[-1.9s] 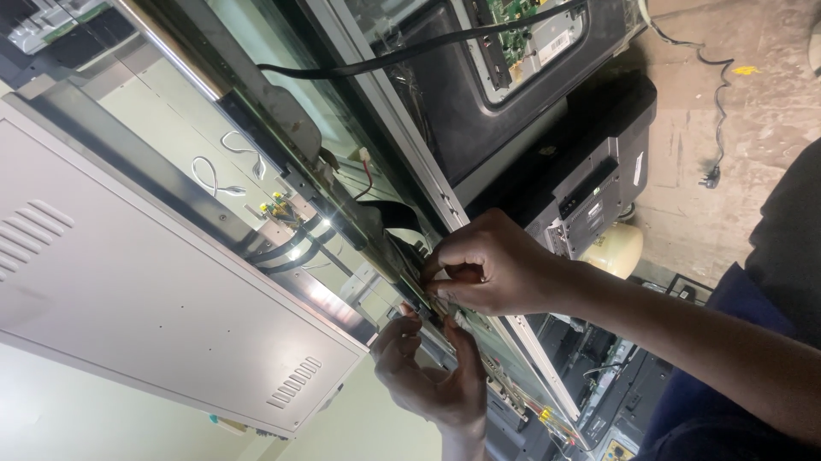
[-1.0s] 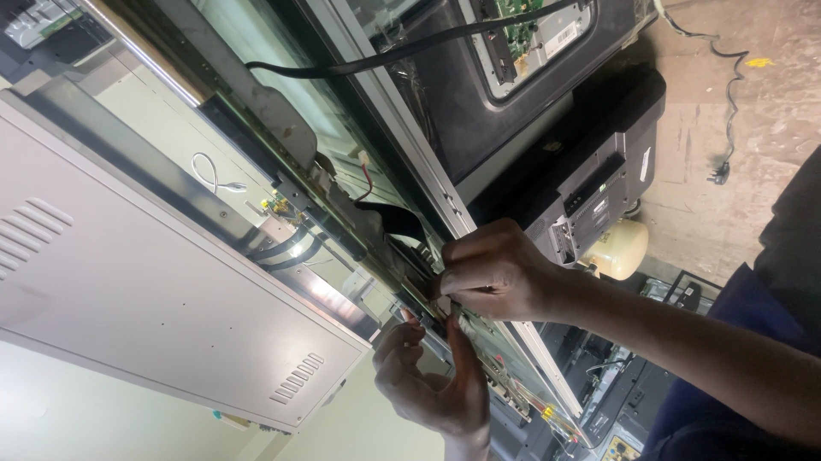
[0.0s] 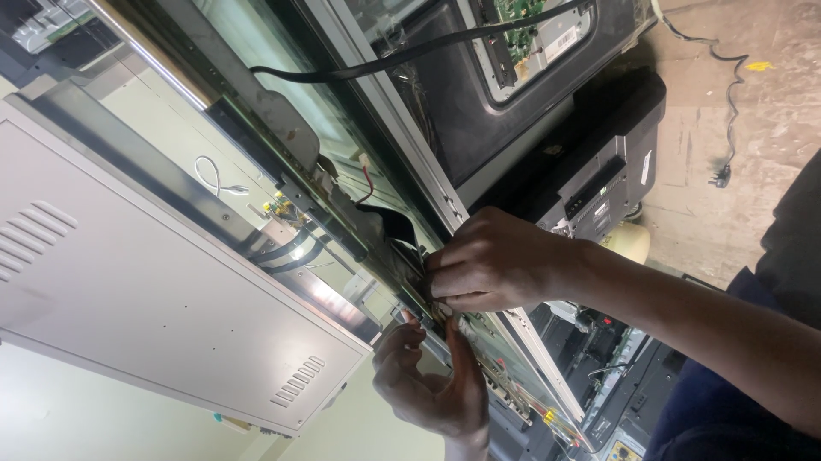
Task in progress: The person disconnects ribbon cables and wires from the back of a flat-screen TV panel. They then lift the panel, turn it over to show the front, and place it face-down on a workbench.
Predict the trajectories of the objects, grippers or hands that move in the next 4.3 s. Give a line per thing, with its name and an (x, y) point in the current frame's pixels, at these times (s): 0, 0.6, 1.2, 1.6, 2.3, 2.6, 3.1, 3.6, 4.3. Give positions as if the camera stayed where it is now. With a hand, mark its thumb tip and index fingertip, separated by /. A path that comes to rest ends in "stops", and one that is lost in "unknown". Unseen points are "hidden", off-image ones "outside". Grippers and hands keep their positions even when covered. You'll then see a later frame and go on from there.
flat-screen TV glass panel: (295, 236) (293, 238) (292, 236) (291, 238) (292, 241) (291, 244) (292, 241) (292, 245) (284, 256)
left hand: (452, 324)/(421, 354) (451, 325)/(420, 354) (447, 324)/(420, 358) (447, 323)/(418, 353) (445, 323)/(417, 358) (447, 325)/(417, 358) (445, 323)/(417, 355) (447, 324)/(415, 350) (429, 375)/(410, 372)
right hand: (440, 294)/(438, 294) (439, 291)/(442, 298) (452, 278)/(445, 298) (460, 278)/(446, 301) (439, 311)/(443, 306) (442, 317)/(458, 318) (445, 310)/(463, 315) (450, 297)/(471, 304) (470, 372)/(460, 356)

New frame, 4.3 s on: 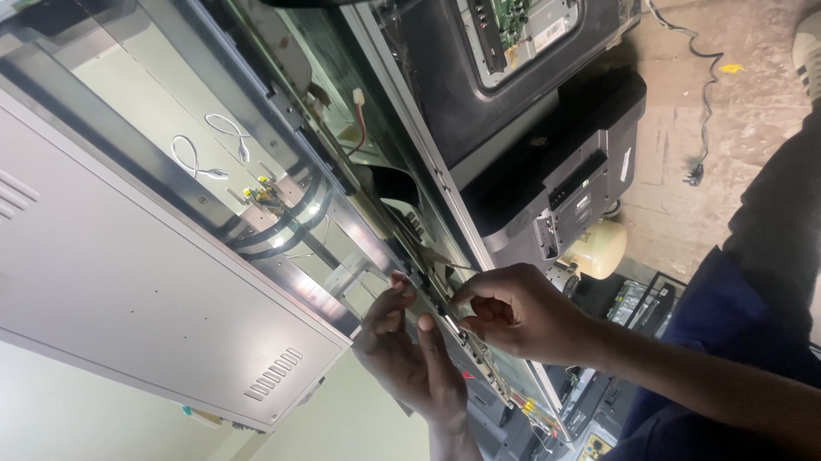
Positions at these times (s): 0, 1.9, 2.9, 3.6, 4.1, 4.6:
flat-screen TV glass panel: (269, 192) (445, 365) (438, 348) (434, 338) stops
left hand: (419, 322)/(399, 320) (531, 400)/(521, 397) (527, 378)/(513, 367) (527, 369)/(513, 367) (528, 382)/(510, 373) (512, 393)/(506, 377)
right hand: (458, 331)/(448, 314) (522, 349)/(539, 372) (515, 384)/(500, 383) (512, 376)/(519, 390) (518, 385)/(499, 383) (507, 384)/(491, 377)

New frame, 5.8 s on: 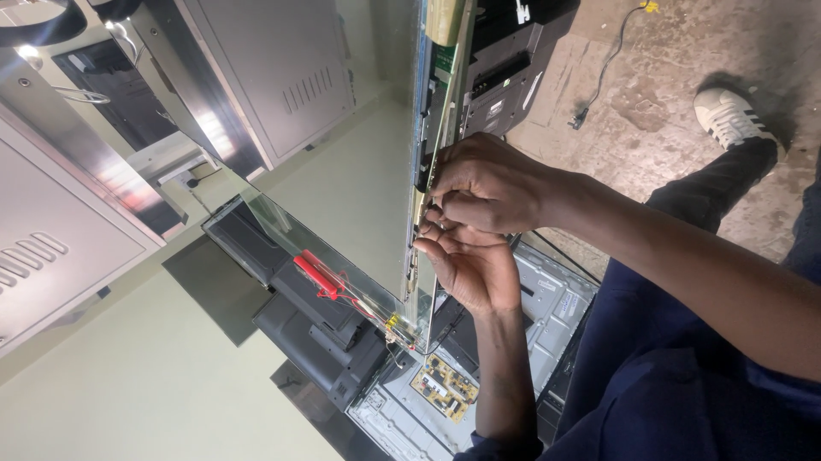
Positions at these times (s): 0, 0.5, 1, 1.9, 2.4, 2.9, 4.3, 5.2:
flat-screen TV glass panel: (314, 125) (311, 123) (313, 122) (311, 121) (303, 119) outside hidden hidden
left hand: (419, 245)/(418, 229) (417, 247)/(427, 230) (417, 242)/(432, 231) (423, 238)/(439, 230) (431, 240)/(444, 244) (464, 250)/(436, 240) unknown
right hand: (445, 198)/(465, 215) (443, 196)/(471, 217) (440, 205)/(459, 215) (434, 209)/(466, 217) (463, 241)/(443, 243) outside unknown

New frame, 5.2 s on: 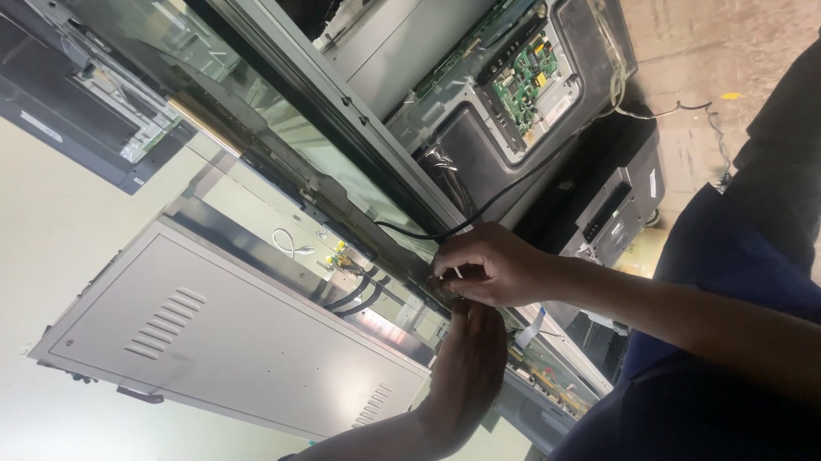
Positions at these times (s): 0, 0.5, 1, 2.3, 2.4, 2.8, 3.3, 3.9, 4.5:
flat-screen TV glass panel: (340, 256) (342, 258) (343, 259) (306, 243) (304, 243) (298, 244) (292, 247) (295, 244) (303, 242)
left hand: (495, 351)/(481, 319) (497, 352)/(492, 311) (502, 352)/(488, 318) (513, 362)/(488, 331) (513, 361)/(487, 328) (515, 361)/(490, 327) (512, 362)/(486, 327) stops
right hand: (445, 292)/(432, 280) (448, 304)/(441, 289) (450, 300)/(445, 292) (384, 222)/(355, 223) (376, 219)/(361, 223) (335, 224)/(332, 218) (324, 220)/(322, 218) (357, 213)/(348, 218) (412, 263)/(407, 266)

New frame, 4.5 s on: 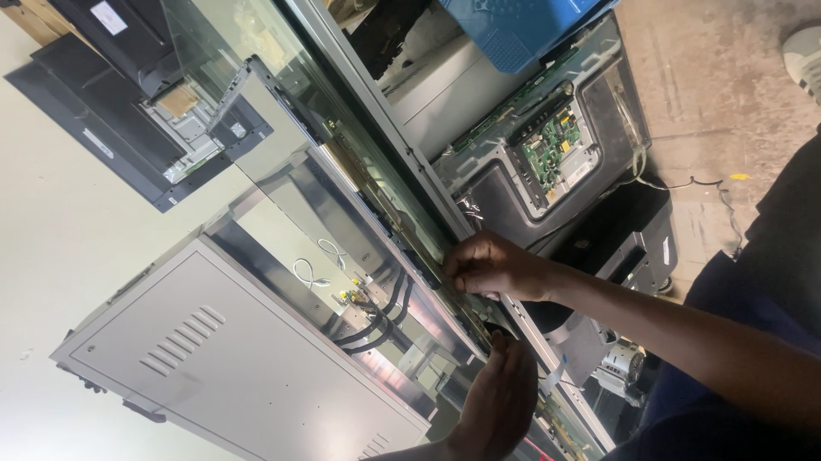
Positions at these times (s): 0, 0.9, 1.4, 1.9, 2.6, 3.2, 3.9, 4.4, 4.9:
flat-screen TV glass panel: (359, 264) (355, 269) (354, 271) (365, 269) (358, 269) (352, 264) (350, 269) (350, 261) (379, 271)
left hand: (531, 391)/(511, 363) (533, 402)/(512, 367) (533, 402)/(508, 373) (535, 395)/(514, 366) (523, 393)/(508, 360) (514, 390)/(504, 355) (517, 391)/(499, 358) (509, 386)/(500, 357) (500, 378)/(508, 361)
right hand: (458, 290)/(454, 291) (427, 234)/(413, 234) (414, 231)/(411, 230) (464, 282)/(438, 265) (428, 253)/(411, 244) (451, 213)/(419, 216) (436, 240)/(433, 233) (447, 225)/(470, 230) (529, 318)/(528, 323)

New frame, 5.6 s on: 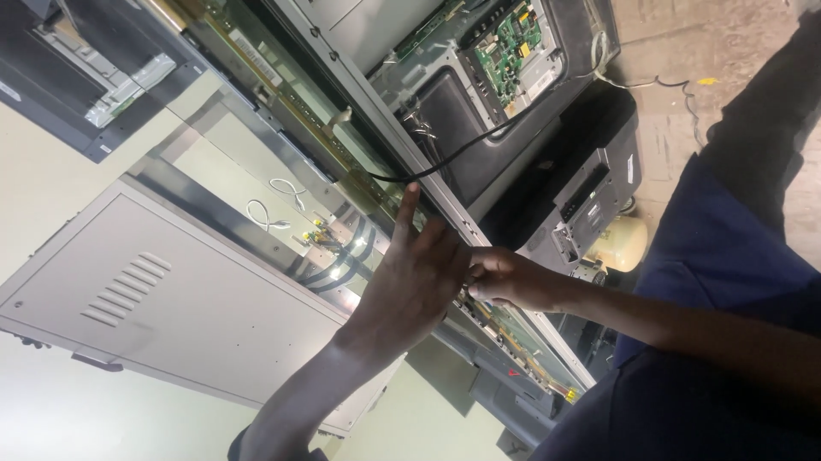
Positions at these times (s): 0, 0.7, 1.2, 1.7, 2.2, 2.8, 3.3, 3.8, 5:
flat-screen TV glass panel: (314, 205) (341, 239) (355, 235) (355, 241) (350, 240) (343, 235) (337, 231) (337, 231) (328, 238)
left hand: (449, 272)/(456, 260) (444, 261)/(441, 263) (449, 261)/(442, 262) (449, 266)/(448, 260) (448, 266)/(445, 261) (447, 257)/(440, 257) (442, 259)/(437, 255) (444, 256)/(439, 252) (448, 256)/(442, 264)
right hand: (471, 292)/(458, 286) (467, 301)/(466, 299) (471, 300)/(474, 311) (459, 296)/(477, 306) (470, 299)/(462, 297) (463, 293)/(472, 302) (462, 295)/(473, 293) (466, 294)/(478, 291) (475, 297)/(489, 295)

